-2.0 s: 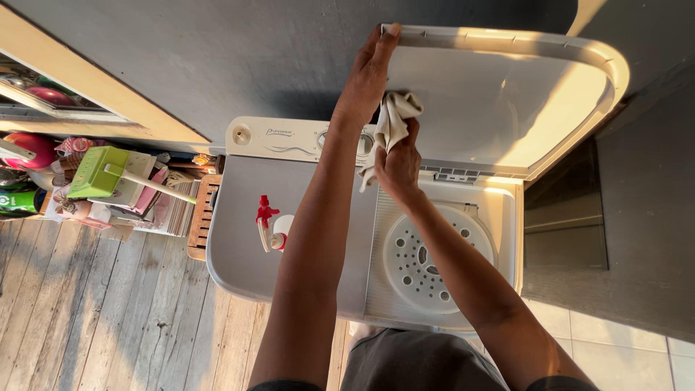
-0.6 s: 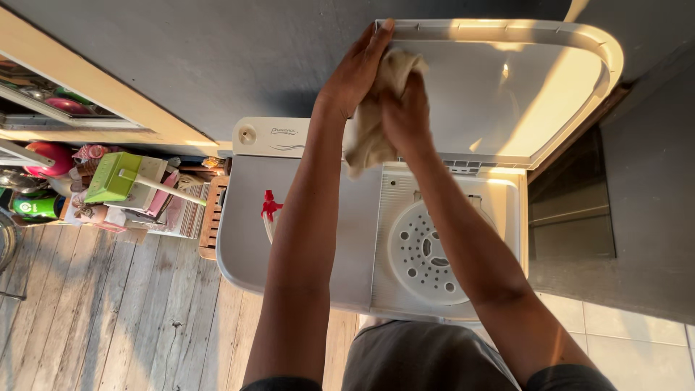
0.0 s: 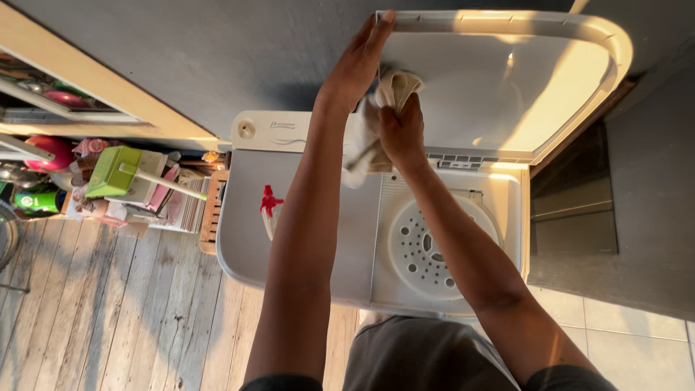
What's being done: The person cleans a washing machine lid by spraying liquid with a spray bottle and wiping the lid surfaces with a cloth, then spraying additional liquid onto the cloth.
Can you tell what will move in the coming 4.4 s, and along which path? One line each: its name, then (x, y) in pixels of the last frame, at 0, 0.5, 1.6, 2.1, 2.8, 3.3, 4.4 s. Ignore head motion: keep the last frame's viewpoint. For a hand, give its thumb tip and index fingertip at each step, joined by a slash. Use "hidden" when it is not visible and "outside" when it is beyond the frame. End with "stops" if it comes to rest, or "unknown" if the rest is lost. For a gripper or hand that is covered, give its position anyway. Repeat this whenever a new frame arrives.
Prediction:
beige cleaning cloth: (375, 122) (376, 125) (370, 146) (374, 155) (382, 158) (377, 170) (378, 173)
right hand: (384, 112)/(392, 93) (385, 110)/(387, 97) (379, 133)/(385, 117) (382, 148)/(383, 146) (383, 162)/(393, 151) (384, 156)/(389, 158) (386, 168)/(397, 152)

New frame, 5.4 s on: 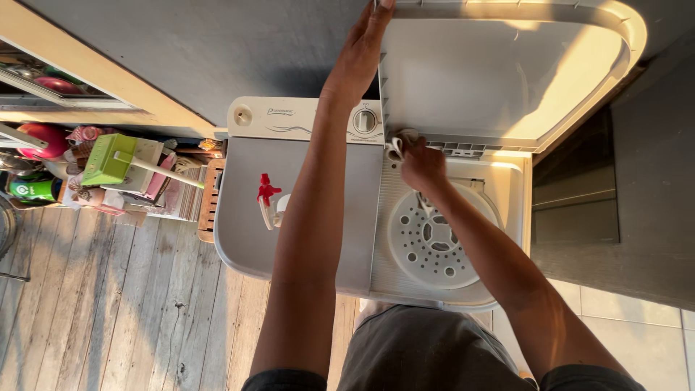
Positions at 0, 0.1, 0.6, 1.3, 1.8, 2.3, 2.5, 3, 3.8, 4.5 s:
beige cleaning cloth: (405, 150) (418, 151) (497, 165) (446, 157) (480, 154) (411, 156) (484, 163) (422, 151) (516, 162) (433, 157)
grey washing machine lid: (500, 74) (502, 73) (497, 73) (496, 73) (487, 79) (488, 79) (488, 78) (490, 79) (484, 82) (483, 85)
left hand: (385, 3)/outside (384, 4)/outside (382, 11)/outside (393, 75)/(397, 80) (389, 116)/(387, 122) stops
right hand: (411, 161)/(419, 146) (427, 164)/(424, 143) (497, 172)/(510, 157) (455, 169)/(453, 156) (467, 169)/(486, 149) (416, 164)/(417, 148) (485, 169)/(494, 150) (418, 172)/(424, 150) (502, 179)/(522, 161) (437, 168)/(427, 145)

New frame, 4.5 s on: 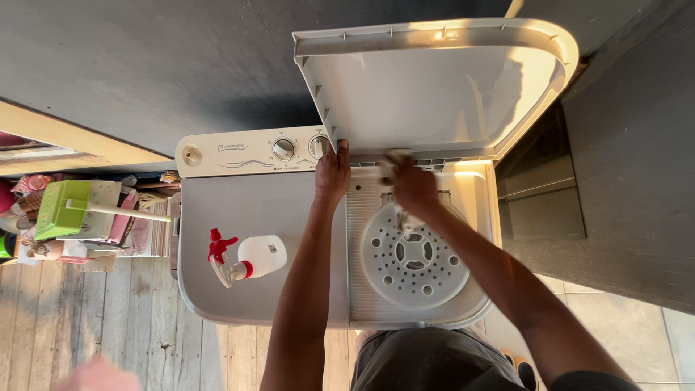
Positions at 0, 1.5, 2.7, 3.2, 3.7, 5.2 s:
beige cleaning cloth: (395, 167) (364, 194) (366, 207) (369, 193) (368, 189) (387, 191)
grey washing machine lid: (432, 92) (451, 86) (460, 84) (450, 87) (449, 91) (447, 81)
right hand: (401, 178)/(388, 156) (362, 195)/(361, 171) (357, 186)/(367, 177) (368, 193)/(375, 164) (373, 189)/(375, 159) (386, 180)/(394, 155)

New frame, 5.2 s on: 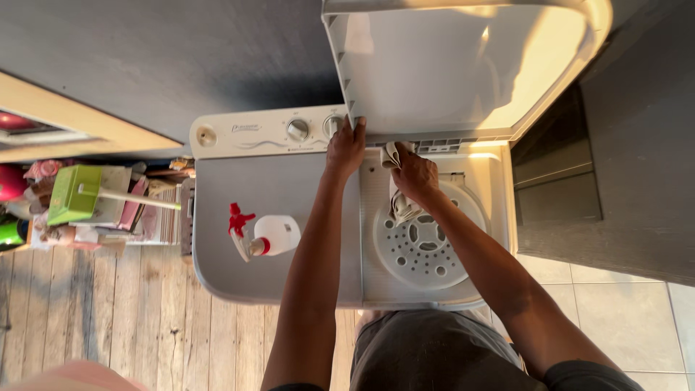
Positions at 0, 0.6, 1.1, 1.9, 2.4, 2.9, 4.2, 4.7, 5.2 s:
beige cleaning cloth: (395, 178) (400, 178) (405, 176) (414, 178) (416, 178) (432, 179) (441, 187) (435, 183) (442, 183)
grey washing machine lid: (456, 65) (452, 64) (457, 66) (446, 67) (446, 66) (436, 71) (432, 69) (432, 72) (426, 68)
right hand: (394, 167)/(402, 142) (398, 175)/(412, 141) (404, 175)/(422, 165) (412, 174)/(428, 145) (416, 171)/(429, 163) (428, 180)/(439, 167) (441, 183)/(453, 182) (438, 166)/(446, 153) (449, 167)/(459, 173)

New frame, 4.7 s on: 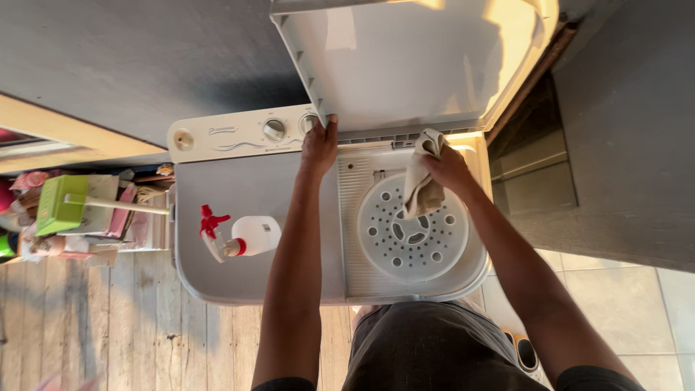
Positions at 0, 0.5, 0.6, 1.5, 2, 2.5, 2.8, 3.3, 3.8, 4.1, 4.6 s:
beige cleaning cloth: (421, 174) (429, 174) (437, 175) (440, 172) (448, 184) (452, 169) (446, 171) (461, 177) (454, 167) stops
grey washing machine lid: (410, 62) (405, 58) (404, 57) (410, 63) (395, 59) (396, 61) (398, 62) (397, 59) (400, 59) stops
right hand: (423, 157)/(431, 143) (435, 157)/(446, 163) (437, 167)/(450, 171) (439, 162)/(448, 130) (445, 170)/(450, 165) (455, 158)/(460, 140) (452, 161)/(456, 144) (463, 169)/(472, 162) (461, 151)/(474, 150) (459, 157)/(468, 161) (460, 161)/(469, 164)

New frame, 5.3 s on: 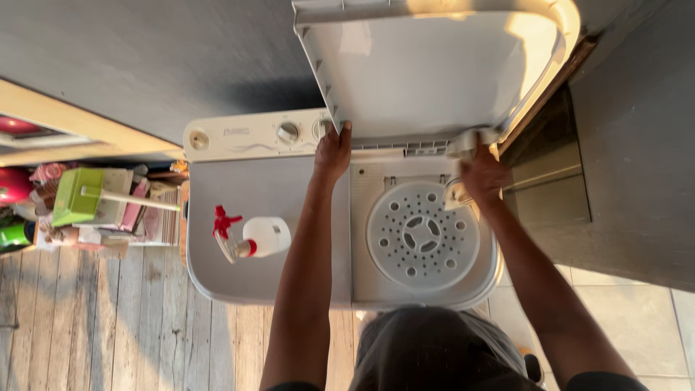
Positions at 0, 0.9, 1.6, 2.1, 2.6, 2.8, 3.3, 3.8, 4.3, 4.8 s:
beige cleaning cloth: (462, 161) (414, 168) (457, 127) (372, 113) (382, 154) (396, 155) (373, 155) (375, 151) (470, 153) (385, 149)
grey washing machine lid: (430, 70) (427, 66) (437, 65) (435, 52) (432, 64) (429, 67) (440, 61) (444, 73) (422, 75) (423, 72)
left hand: (348, 124)/(342, 123) (345, 121)/(340, 119) (340, 104)/(339, 97) (304, 46)/(331, 40) (301, 59)/(326, 55) (298, 58)/(326, 53) (304, 62)/(330, 48) (347, 134)/(342, 119) (338, 136)/(333, 125) (340, 135)/(339, 129)
right hand: (462, 164)/(476, 136) (415, 175)/(414, 163) (460, 142)/(456, 123) (392, 128)/(384, 116) (361, 166)/(354, 156) (403, 162)/(394, 154) (371, 167)/(362, 154) (385, 170)/(376, 160) (468, 161)/(467, 150) (398, 166)/(395, 153)

